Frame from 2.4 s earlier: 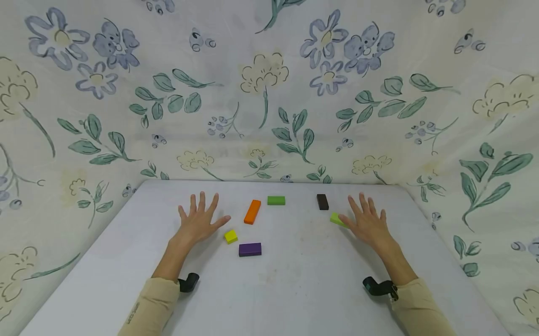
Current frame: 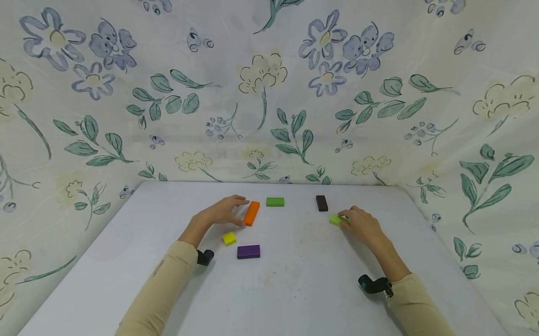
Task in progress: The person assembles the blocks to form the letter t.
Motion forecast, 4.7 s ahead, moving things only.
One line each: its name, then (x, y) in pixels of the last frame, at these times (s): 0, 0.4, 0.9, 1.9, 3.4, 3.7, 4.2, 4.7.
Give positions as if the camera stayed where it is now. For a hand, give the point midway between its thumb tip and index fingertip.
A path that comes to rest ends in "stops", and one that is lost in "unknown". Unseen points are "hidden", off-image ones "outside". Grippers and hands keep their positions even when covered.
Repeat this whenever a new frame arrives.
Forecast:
long orange block: (252, 213) (252, 213) (252, 213) (252, 214) (260, 214) (262, 216) (266, 220) (271, 223)
left hand: (240, 214) (242, 215) (244, 216) (244, 216) (255, 216) (257, 217) (260, 221) (265, 225)

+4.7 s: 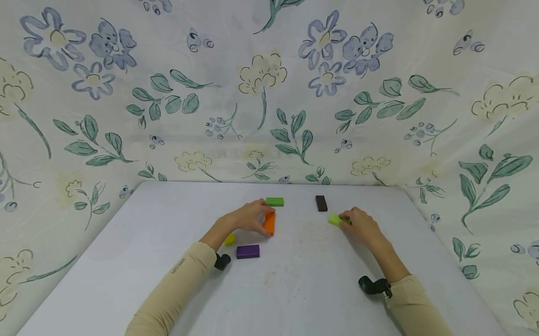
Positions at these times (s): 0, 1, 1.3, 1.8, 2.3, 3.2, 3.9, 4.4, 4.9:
long orange block: (270, 223) (279, 230) (281, 231) stops
left hand: (265, 225) (274, 231) (276, 232) (278, 232) (278, 233) (278, 233) (275, 235) stops

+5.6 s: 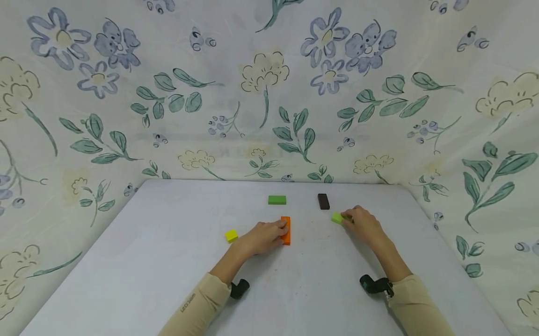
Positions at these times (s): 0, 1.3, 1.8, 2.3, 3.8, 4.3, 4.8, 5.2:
pale lime block: (339, 218) (340, 218) (340, 218) (341, 219) (334, 215) (328, 212) (322, 211) (318, 210)
right hand: (335, 219) (335, 219) (336, 220) (335, 221) (330, 216) (324, 213) (318, 212) (312, 211)

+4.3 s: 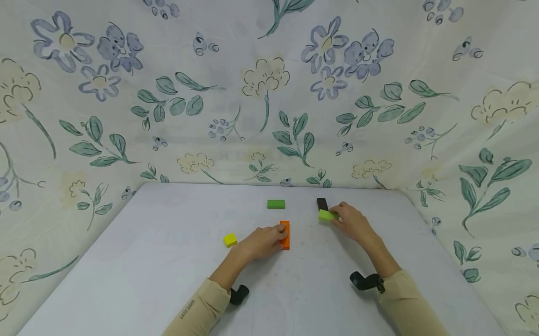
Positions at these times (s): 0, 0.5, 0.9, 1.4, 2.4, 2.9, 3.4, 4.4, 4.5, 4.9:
pale lime block: (328, 216) (322, 215) (317, 213) (314, 213) (303, 213) (299, 214) (296, 215) stops
right hand: (323, 216) (317, 215) (311, 214) (309, 213) (296, 214) (292, 214) (289, 215) stops

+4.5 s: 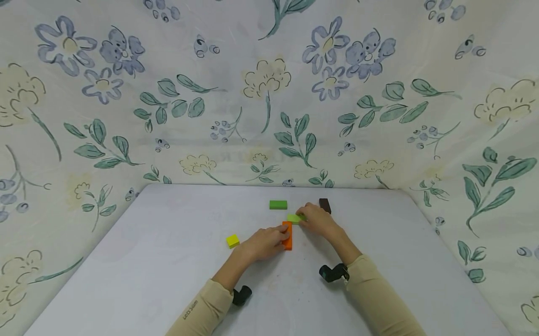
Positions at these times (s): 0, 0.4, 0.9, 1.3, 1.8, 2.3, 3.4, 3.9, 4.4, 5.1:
right hand: (290, 220) (290, 220) (290, 220) (289, 220) (286, 226) (282, 234) stops

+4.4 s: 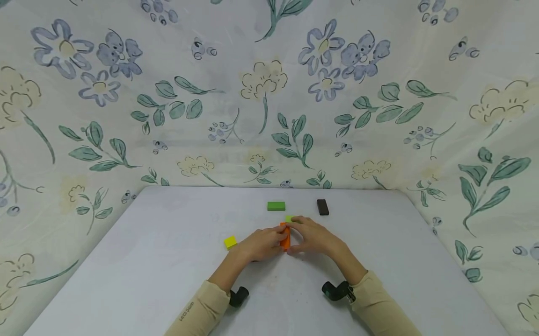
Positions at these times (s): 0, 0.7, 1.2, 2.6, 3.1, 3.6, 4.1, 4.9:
left hand: (277, 244) (266, 232) (257, 218) (259, 208) stops

